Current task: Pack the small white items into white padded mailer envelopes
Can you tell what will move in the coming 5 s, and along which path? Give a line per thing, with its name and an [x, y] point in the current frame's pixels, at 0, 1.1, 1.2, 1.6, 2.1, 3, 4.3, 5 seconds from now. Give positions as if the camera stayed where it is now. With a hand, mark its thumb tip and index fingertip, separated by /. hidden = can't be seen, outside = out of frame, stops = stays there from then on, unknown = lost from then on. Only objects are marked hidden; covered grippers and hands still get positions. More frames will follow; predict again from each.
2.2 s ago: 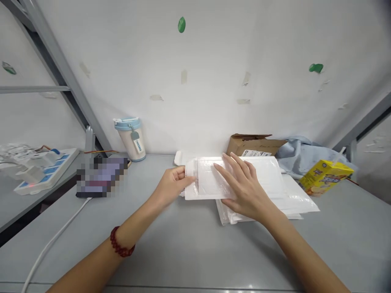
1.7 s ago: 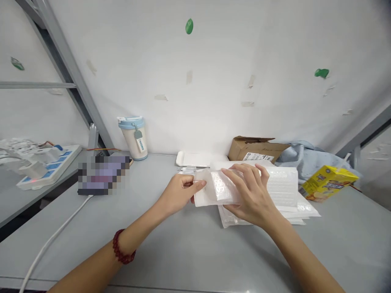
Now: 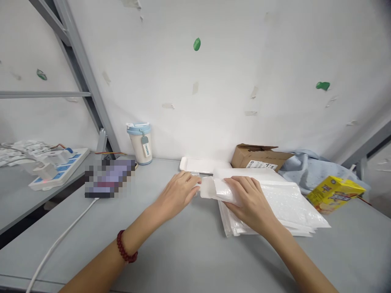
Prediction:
white padded mailer envelope: [252, 194] [255, 196] [254, 196] [254, 197] [260, 198] [260, 198] [254, 202] [244, 202]
small white item in clear wrap: [195, 186] [206, 188] [207, 187] [214, 191] hidden hidden hidden hidden
small white item in clear wrap: hidden hidden hidden hidden [190, 195] [196, 173] [209, 191] hidden
left hand: [198, 187]/[201, 187] [205, 189]/[209, 184] [204, 188]/[210, 184] [208, 196]/[217, 193] [179, 201]/[177, 205] [189, 170]/[187, 176] [210, 199]/[219, 211] [210, 201]/[202, 203]
right hand: [228, 195]/[224, 183] [229, 195]/[225, 184] [228, 196]/[224, 184] [230, 196]/[224, 185] [233, 190]/[233, 177] [234, 191]/[231, 178] [229, 200]/[221, 188] [226, 208]/[215, 192]

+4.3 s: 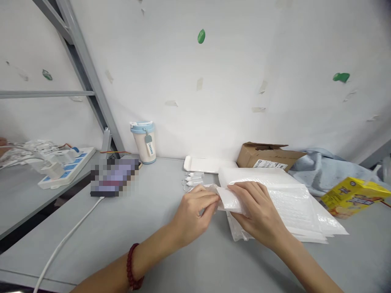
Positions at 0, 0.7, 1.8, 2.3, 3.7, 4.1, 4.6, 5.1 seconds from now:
white padded mailer envelope: [264, 205] [255, 206] [248, 200] [252, 208] [287, 185] [284, 182] [304, 194] [304, 194]
white padded mailer envelope: [211, 164] [211, 164] [211, 164] [211, 164] [211, 164] [211, 164] [224, 168] [239, 174]
left hand: [216, 201]/[225, 213] [216, 203]/[208, 205] [217, 191]/[214, 213] [216, 195]/[211, 215] [210, 169]/[213, 168] [210, 169]/[207, 171] [220, 171]/[223, 175] [206, 173]/[208, 173]
right hand: [236, 202]/[228, 190] [234, 210]/[222, 194] [242, 203]/[221, 187] [237, 206]/[225, 196] [255, 180]/[254, 177] [260, 178]/[258, 174] [254, 181]/[247, 164] [257, 187]/[244, 172]

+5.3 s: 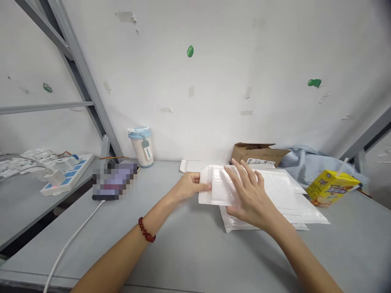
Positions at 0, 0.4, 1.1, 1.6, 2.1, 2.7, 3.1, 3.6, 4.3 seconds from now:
white padded mailer envelope: [246, 186] [248, 187] [255, 186] [255, 191] [253, 187] [250, 188] [250, 188] [251, 191] [253, 196]
small white item in clear wrap: [195, 187] [196, 183] [198, 177] [214, 184] hidden hidden hidden hidden hidden
small white item in clear wrap: hidden hidden hidden hidden [195, 187] [200, 181] [204, 186] [204, 186] [213, 185]
left hand: [214, 188]/[213, 184] [212, 183]/[203, 194] [197, 182]/[193, 183] [209, 185]/[215, 193] [187, 188]/[187, 193] [197, 177]/[195, 189] [201, 185]/[198, 196] [201, 185]/[200, 193] [213, 183]/[217, 183]
right hand: [232, 200]/[224, 170] [236, 195]/[228, 173] [241, 188]/[236, 171] [235, 193]/[228, 178] [239, 187]/[236, 173] [236, 190]/[232, 176] [236, 190]/[232, 176] [237, 191]/[231, 177] [236, 192]/[229, 178]

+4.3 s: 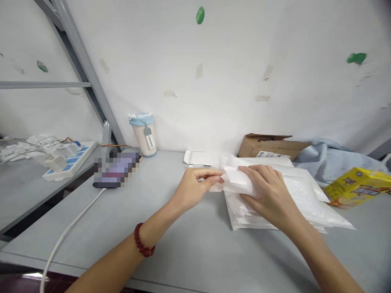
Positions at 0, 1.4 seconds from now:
white padded mailer envelope: [269, 191] [261, 194]
left hand: [221, 175]/[226, 175] [232, 199]/[238, 196]
right hand: [246, 186]/[239, 170] [258, 194]/[234, 174]

